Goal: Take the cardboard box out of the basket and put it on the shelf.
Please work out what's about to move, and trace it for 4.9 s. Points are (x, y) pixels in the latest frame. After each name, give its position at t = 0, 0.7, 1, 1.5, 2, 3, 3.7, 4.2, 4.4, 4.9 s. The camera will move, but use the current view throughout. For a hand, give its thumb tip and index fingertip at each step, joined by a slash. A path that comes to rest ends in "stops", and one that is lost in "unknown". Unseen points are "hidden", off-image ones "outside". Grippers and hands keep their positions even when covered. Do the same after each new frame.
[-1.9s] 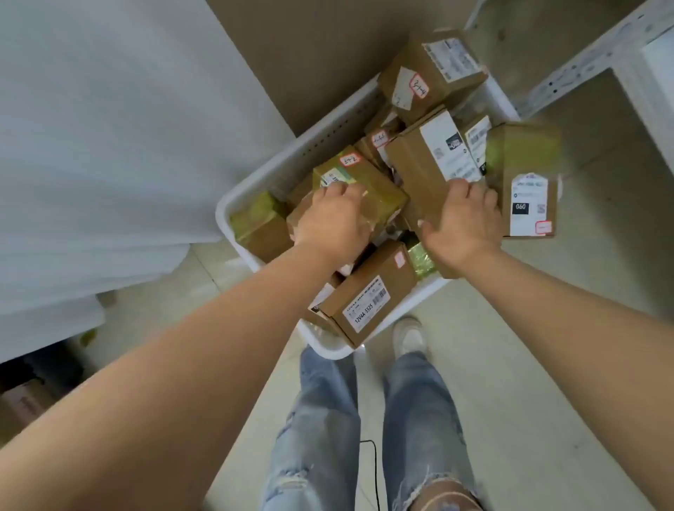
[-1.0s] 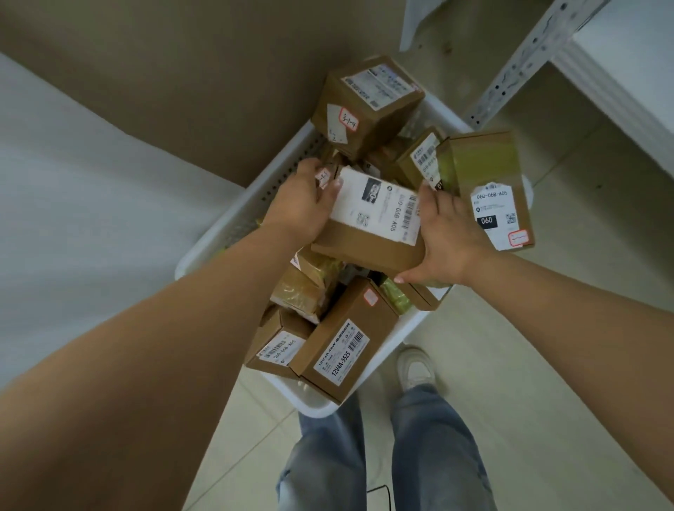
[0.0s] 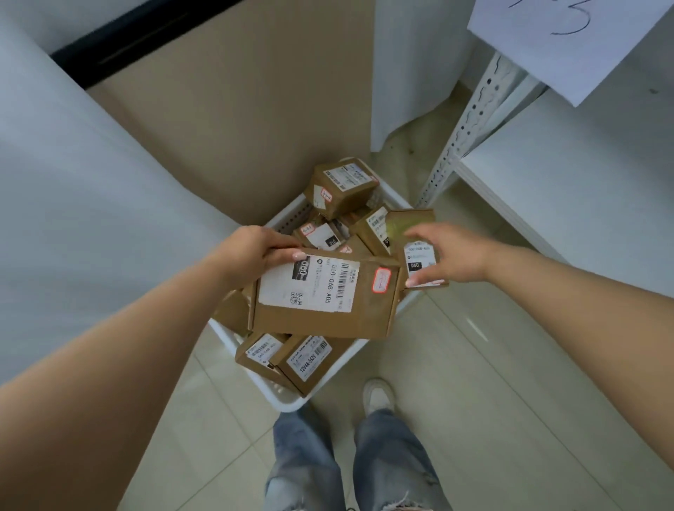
flat brown cardboard box with white label: (326, 294) (308, 202) (257, 194) (202, 170) (530, 236) hidden hidden hidden hidden hidden
left hand: (305, 251)/(309, 247) (209, 199)/(176, 185) (217, 215)/(200, 180) (96, 218)/(115, 149) (430, 175)/(453, 178) unknown
right hand: (404, 282)/(402, 231) (389, 277)/(370, 257) (335, 246)/(324, 257) (281, 116)/(272, 177) outside/(608, 247) unknown

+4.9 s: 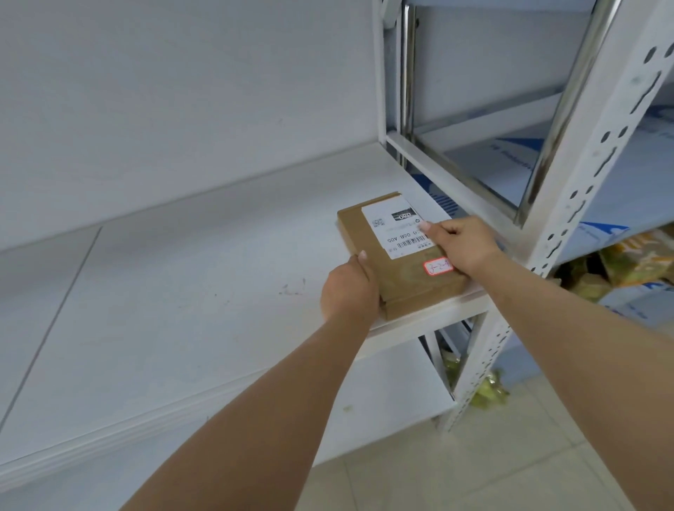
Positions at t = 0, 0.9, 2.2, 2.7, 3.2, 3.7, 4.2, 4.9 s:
left hand: (358, 248)/(365, 272) outside unknown
right hand: (420, 224)/(425, 247) outside unknown

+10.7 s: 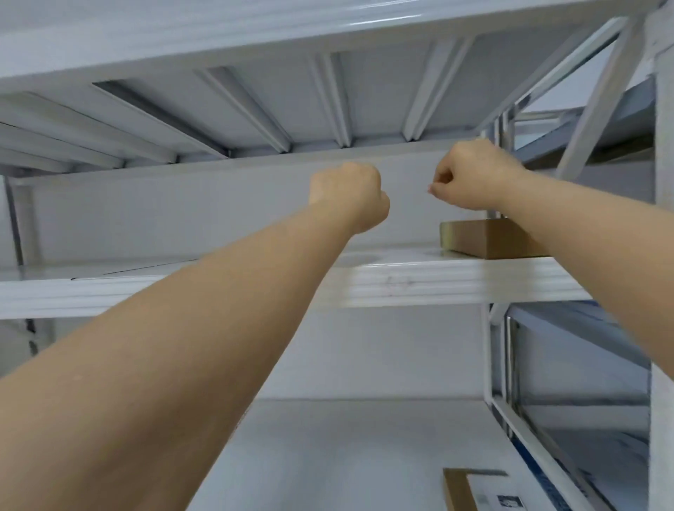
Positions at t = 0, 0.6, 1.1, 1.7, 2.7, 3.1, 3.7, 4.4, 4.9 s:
left hand: (368, 186)/(360, 198) outside unknown
right hand: (430, 183)/(439, 192) outside outside outside outside outside outside outside outside

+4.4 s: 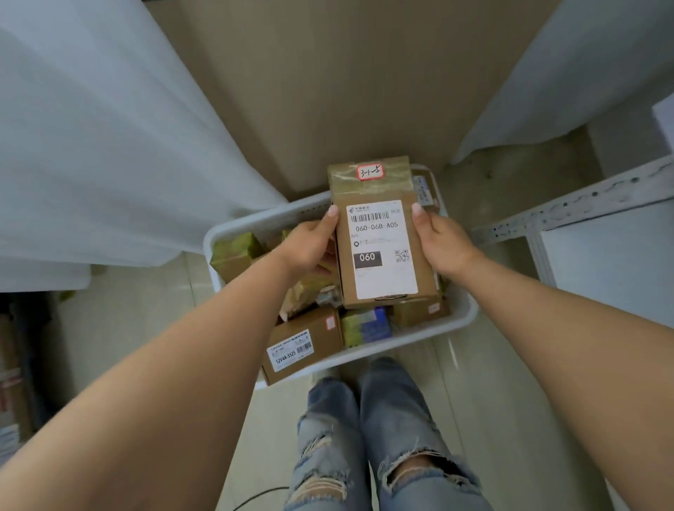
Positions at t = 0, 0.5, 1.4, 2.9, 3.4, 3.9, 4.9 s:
flat taped cardboard box with 3-1-5 sticker: (380, 232) (404, 187) hidden hidden hidden hidden hidden
left hand: (338, 207)/(347, 233) (338, 145)/(343, 194) unknown
right hand: (411, 203)/(402, 220) (464, 165)/(461, 194) unknown

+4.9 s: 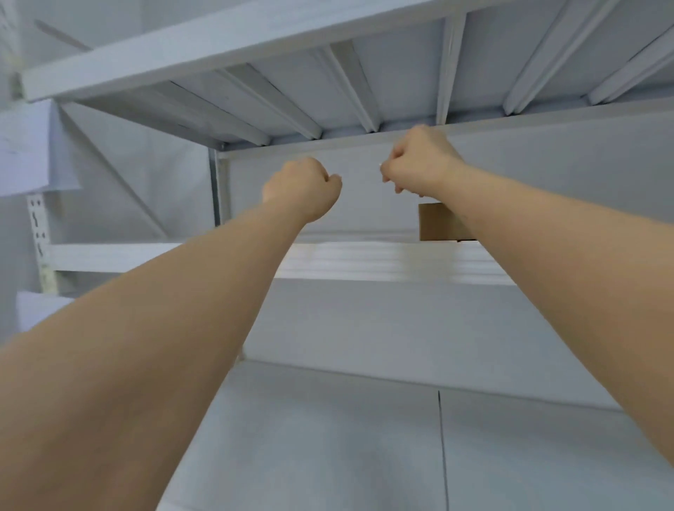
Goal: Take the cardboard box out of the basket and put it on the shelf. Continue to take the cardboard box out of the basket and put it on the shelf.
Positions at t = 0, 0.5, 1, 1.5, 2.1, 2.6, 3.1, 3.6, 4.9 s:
left hand: (331, 172)/(320, 194) outside outside outside outside outside outside outside outside
right hand: (394, 169)/(390, 181) (14, 289)/(23, 300) outside outside outside outside outside outside outside

